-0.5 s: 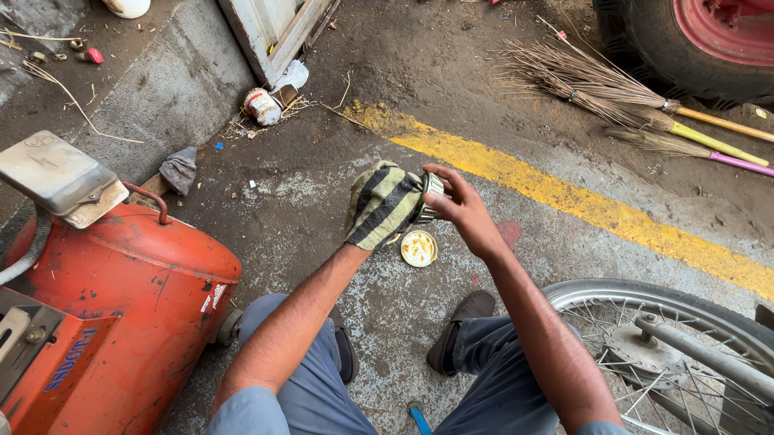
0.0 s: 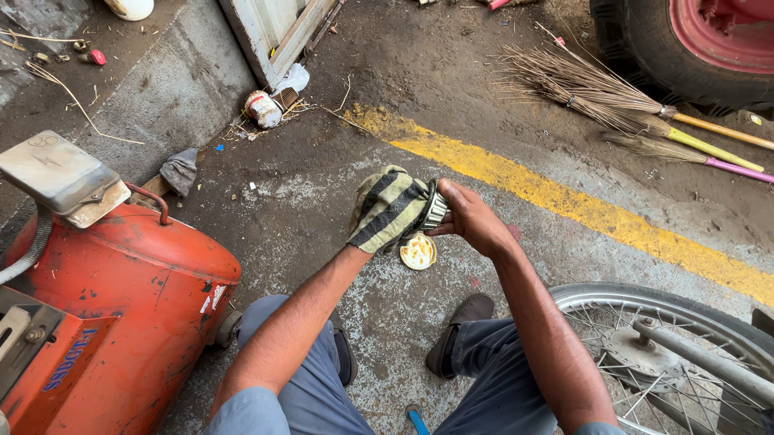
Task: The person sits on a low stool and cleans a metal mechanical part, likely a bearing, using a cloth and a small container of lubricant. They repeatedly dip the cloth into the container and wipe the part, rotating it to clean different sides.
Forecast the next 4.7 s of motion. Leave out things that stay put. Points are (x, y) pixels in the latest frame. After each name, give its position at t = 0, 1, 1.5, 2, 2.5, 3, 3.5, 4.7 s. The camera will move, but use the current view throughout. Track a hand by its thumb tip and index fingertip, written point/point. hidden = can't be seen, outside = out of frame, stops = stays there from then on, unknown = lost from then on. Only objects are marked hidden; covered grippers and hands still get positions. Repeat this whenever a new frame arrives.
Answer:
metal roller bearing: (435, 207) (436, 207) (441, 207) (437, 210) (423, 202) (434, 199) (429, 195) (422, 194)
right hand: (446, 183)/(427, 190) (437, 212)/(427, 192) (421, 234)/(431, 186) (436, 209)/(423, 192) (412, 230)/(422, 172) (427, 215)/(431, 177) (443, 183)/(435, 174) (441, 194)/(435, 179)

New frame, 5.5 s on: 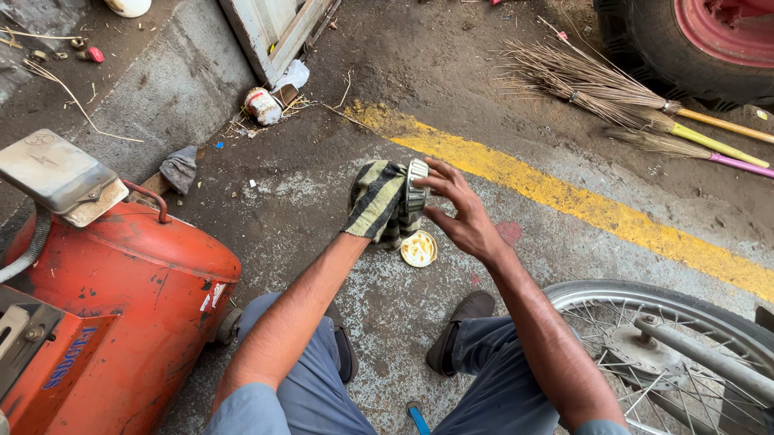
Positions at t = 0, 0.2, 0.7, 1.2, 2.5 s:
metal roller bearing: (415, 186) (422, 188) (426, 195) stops
left hand: (408, 179)/(406, 183) (413, 184)/(408, 183) (414, 188)/(409, 185) (415, 189)/(411, 187) (421, 192)/(414, 188)
right hand: (421, 213)/(416, 185) (439, 188)/(435, 171) (425, 218)/(428, 175) (437, 190)/(433, 168) (446, 190)/(441, 177)

